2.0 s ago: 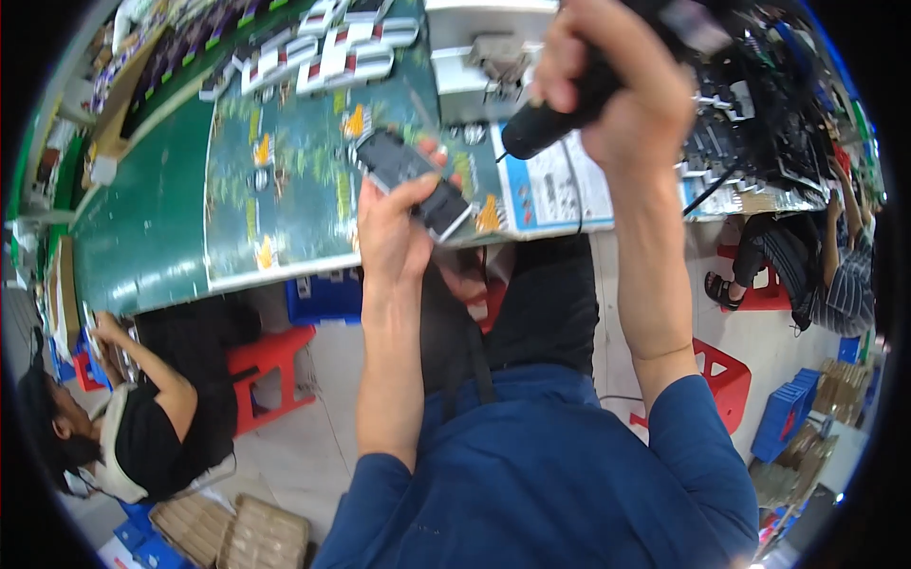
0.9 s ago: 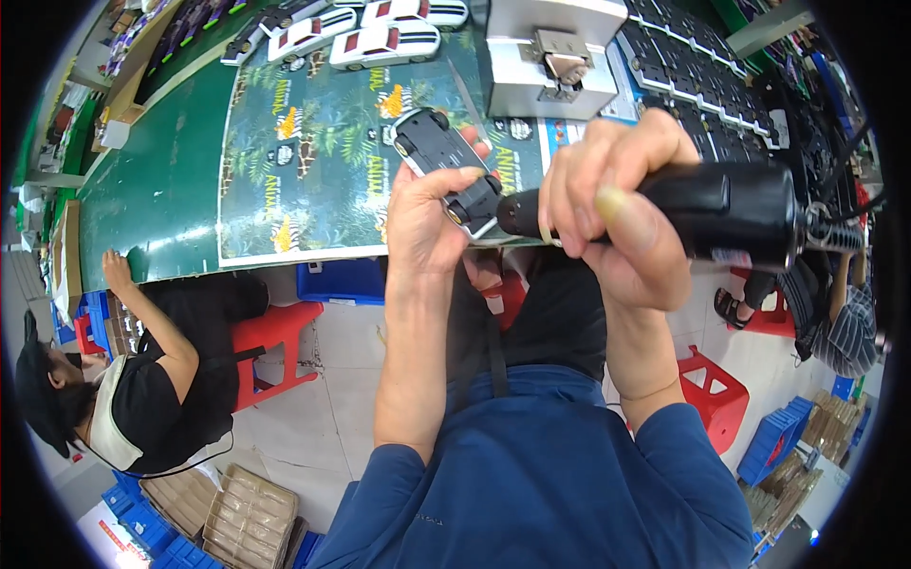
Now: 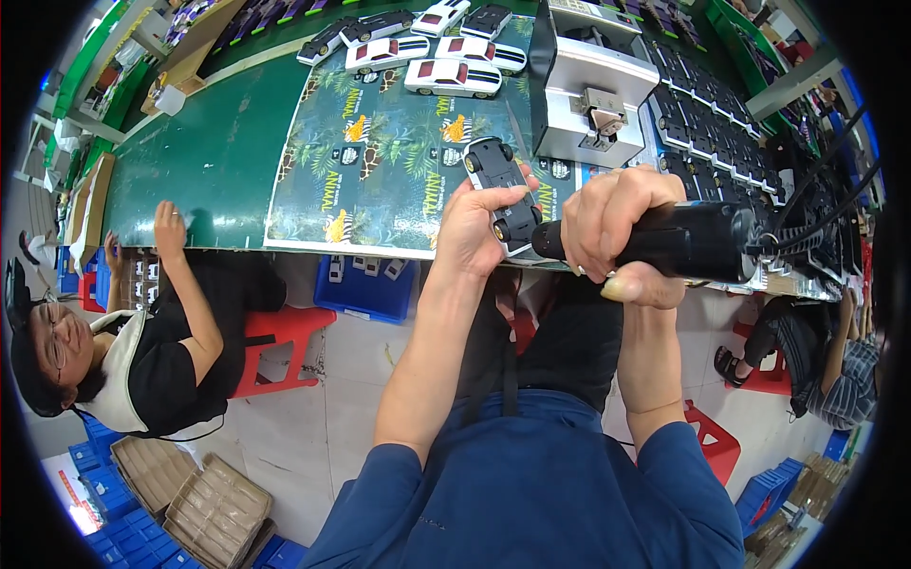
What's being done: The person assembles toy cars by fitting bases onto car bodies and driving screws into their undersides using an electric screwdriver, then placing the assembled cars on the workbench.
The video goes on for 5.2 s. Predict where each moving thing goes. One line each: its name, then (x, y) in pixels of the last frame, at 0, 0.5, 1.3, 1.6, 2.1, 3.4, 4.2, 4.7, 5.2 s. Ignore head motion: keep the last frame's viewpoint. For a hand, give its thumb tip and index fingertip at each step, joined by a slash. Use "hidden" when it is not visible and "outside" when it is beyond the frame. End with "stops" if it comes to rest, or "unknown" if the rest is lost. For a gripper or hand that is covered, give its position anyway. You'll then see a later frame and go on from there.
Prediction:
black electric screwdriver: (648, 240) (649, 246) (728, 263) (776, 305) (764, 318) (718, 104) (705, 133) (667, 124) (688, 140)
white toy car with black base: (504, 195) (479, 201) (140, 159) stops
left hand: (520, 189)/(514, 163) (517, 178)/(517, 165) (322, 193)/(281, 175) (590, 221)/(590, 195) (688, 198)/(660, 146) (551, 183)/(548, 175) (548, 183)/(546, 171) (552, 189)/(548, 176) (556, 183)/(551, 171)
right hand: (607, 286)/(612, 241) (625, 288)/(624, 247) (774, 269)/(748, 244) (807, 338)/(785, 300) (797, 335)/(783, 307) (710, 59)/(708, 64) (706, 95)/(685, 89) (614, 99)/(625, 111) (631, 112)/(634, 119)

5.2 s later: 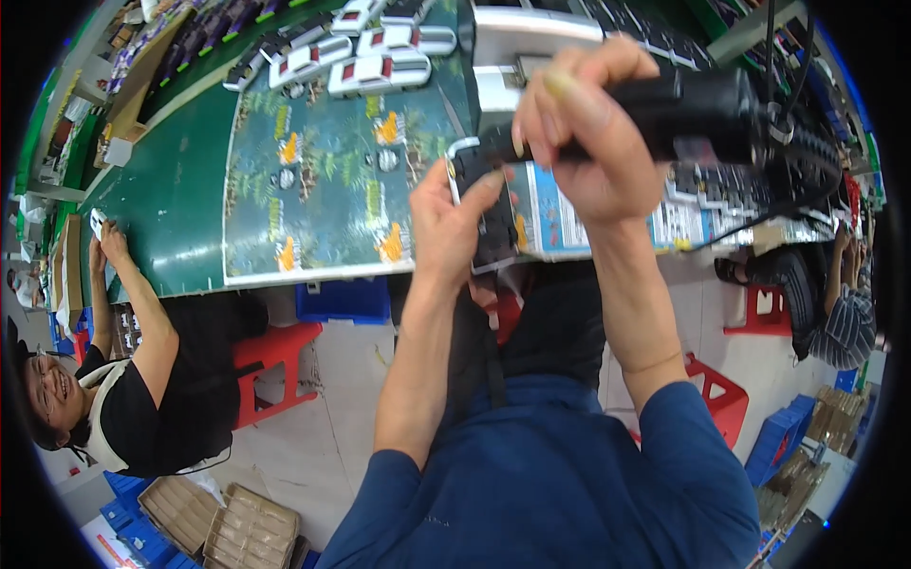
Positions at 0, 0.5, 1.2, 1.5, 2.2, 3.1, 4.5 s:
black electric screwdriver: (633, 121) (695, 82) (675, 195) (643, 217) (623, 226) (713, 234) (727, 89)
white toy car with black base: (483, 205) (565, 253) (488, 246) (482, 253) (441, 231) (76, 225) (76, 225)
left hand: (501, 179)/(495, 166) (478, 213)/(451, 151) (487, 200)/(464, 147) (482, 204)/(461, 152) (478, 199)/(462, 151) (290, 204)/(244, 151) (477, 188)/(477, 174)
right hand: (552, 99)/(561, 105) (661, 29)/(653, 22) (718, 156)/(665, 147) (628, 182)/(602, 186) (625, 223)/(600, 214) (757, 225)/(735, 211) (673, 33)/(665, 29)

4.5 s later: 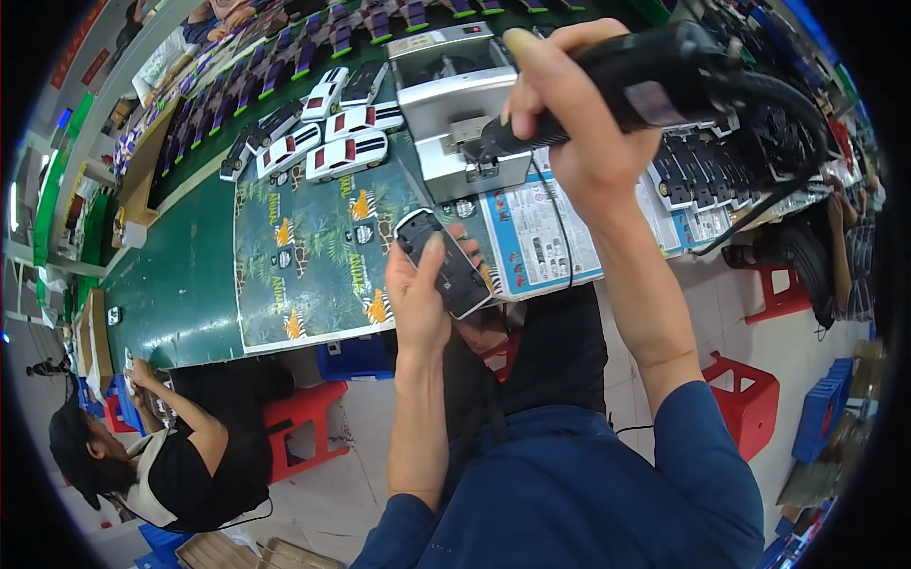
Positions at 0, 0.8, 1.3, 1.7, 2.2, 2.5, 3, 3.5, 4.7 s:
black electric screwdriver: (605, 92) (541, 161) (518, 180) (525, 204) (616, 150) (556, 101) (573, 209) (548, 230) (535, 266)
white toy car with black base: (443, 263) (440, 264) (443, 265) (441, 268) (423, 263) (429, 260) (426, 254) stops
left hand: (435, 240)/(437, 226) (459, 237)/(459, 222) (465, 240)/(462, 224) (468, 241)/(465, 228) (426, 246)/(414, 217) (451, 261)/(416, 210) (446, 249)/(411, 208) (446, 251)/(418, 211) (443, 251)/(424, 214)
right hand: (528, 62)/(528, 59) (520, 121)/(504, 130) (425, 194)/(459, 183) (474, 196)/(488, 189) (593, 101)/(591, 101) (477, 79)/(498, 94) (537, 193)/(541, 194) (485, 242)/(504, 239) (482, 290)/(506, 267)

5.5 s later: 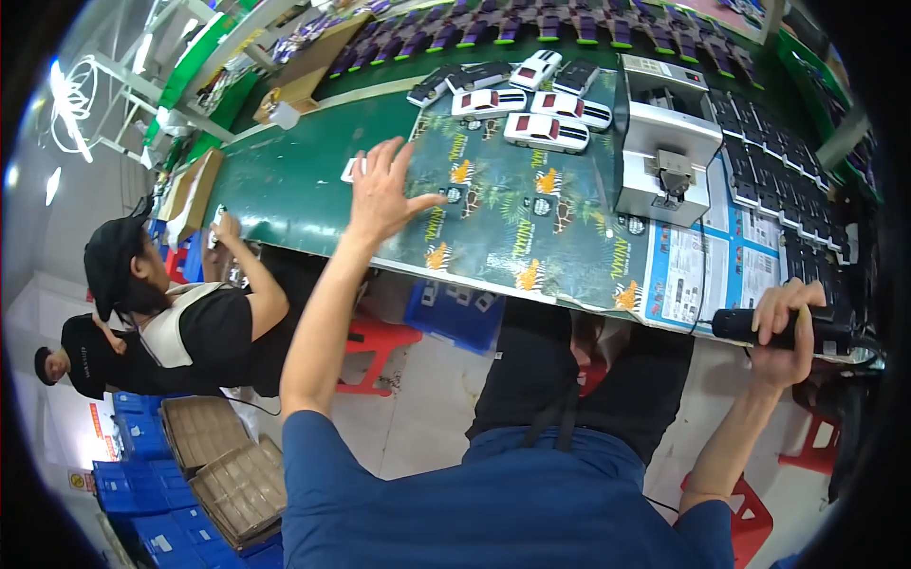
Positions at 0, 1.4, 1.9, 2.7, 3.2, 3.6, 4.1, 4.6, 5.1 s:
black electric screwdriver: (780, 327) (811, 226) (740, 145) (735, 166) (728, 160) (755, 166) (779, 248) (734, 232) (717, 227)
white toy car with black base: hidden (603, 265) (608, 270) (623, 269) (625, 261) (642, 269) (615, 267) (612, 275) (612, 275)
left hand: (447, 196)/(421, 150) (609, 232)/(613, 239) (617, 243)/(623, 243) (642, 245)/(644, 240) (641, 241)/(641, 236) (656, 251)/(655, 239) (628, 246)/(630, 233) (630, 250)/(630, 238) (630, 255)/(630, 239)
right hand: (801, 314)/(794, 305) (799, 187)/(792, 184) (688, 109)/(700, 118) (740, 125)/(728, 120) (736, 118)/(736, 116) (774, 125)/(775, 139) (815, 208)/(798, 208) (676, 197)/(691, 205) (652, 209)/(681, 215)

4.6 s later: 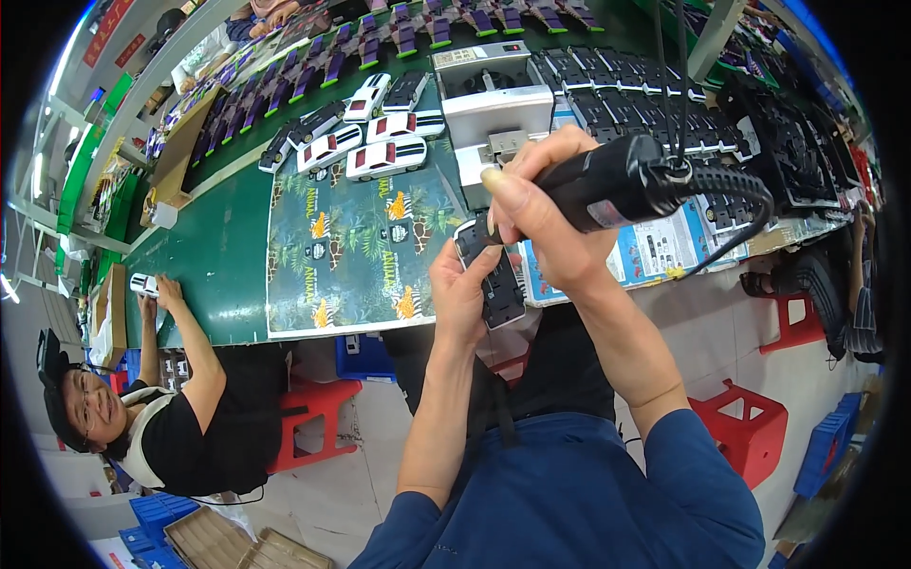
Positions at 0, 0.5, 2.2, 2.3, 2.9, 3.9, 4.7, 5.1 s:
black electric screwdriver: (576, 192) (556, 195) (555, 233) (554, 233) (555, 242) (663, 245) (800, 312) (801, 308)
white toy car with black base: (490, 273) (468, 263) (433, 265) (432, 265) (434, 262) (305, 255) (199, 277) (199, 277)
white toy car with black base: hidden hidden hidden hidden hidden hidden (704, 195) (702, 214)
left hand: (499, 242)/(496, 230) (501, 246)/(498, 231) (459, 262)/(425, 212) (459, 263)/(426, 211) (451, 257)/(437, 213) (351, 282)/(317, 217) (715, 196)/(676, 170) (713, 221)/(697, 196)
right hand: (492, 184)/(518, 183) (476, 205)/(513, 197) (508, 234)/(524, 233) (500, 235)/(520, 236) (464, 281)/(499, 257) (689, 224)/(671, 216) (788, 349)/(784, 305) (806, 336)/(797, 299)

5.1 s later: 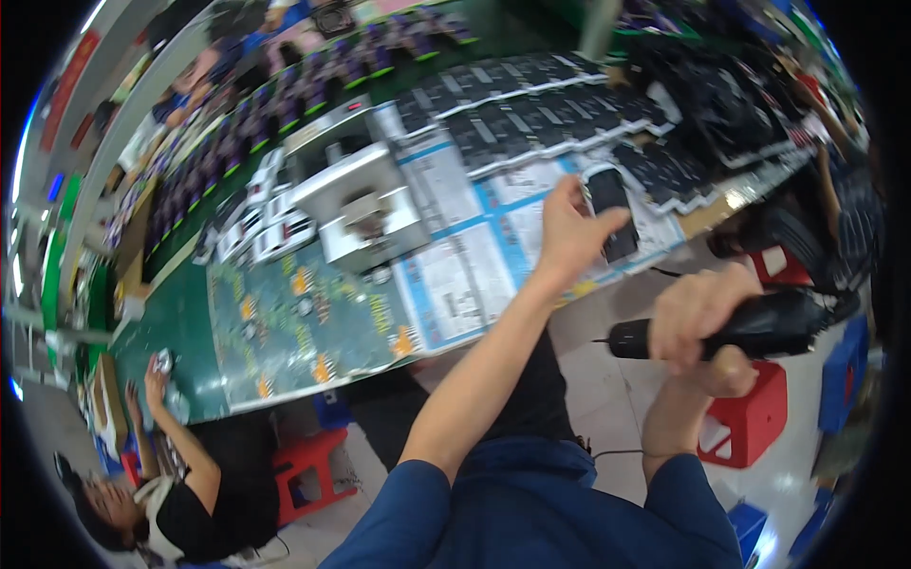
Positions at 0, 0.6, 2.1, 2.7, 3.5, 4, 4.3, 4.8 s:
black electric screwdriver: (719, 329) (362, 206) (341, 294) (334, 297) (345, 188) (350, 322) (363, 330) (360, 334)
white toy car with black base: (611, 213) (368, 335) (381, 341) (381, 342) (362, 324) stops
left hand: (624, 217)/(601, 194) (368, 318)/(368, 306) (387, 322)/(382, 303) (387, 322)/(383, 303) (373, 327)/(352, 291) (370, 317)/(352, 287) (372, 319)/(353, 288) (364, 314)/(352, 286)
right hand: (727, 367)/(713, 315) (306, 202)/(322, 198) (287, 309)/(307, 300) (285, 313)/(312, 297) (292, 198)/(310, 195) (324, 322)/(345, 308) (321, 343)/(346, 331) (317, 360)/(347, 335)

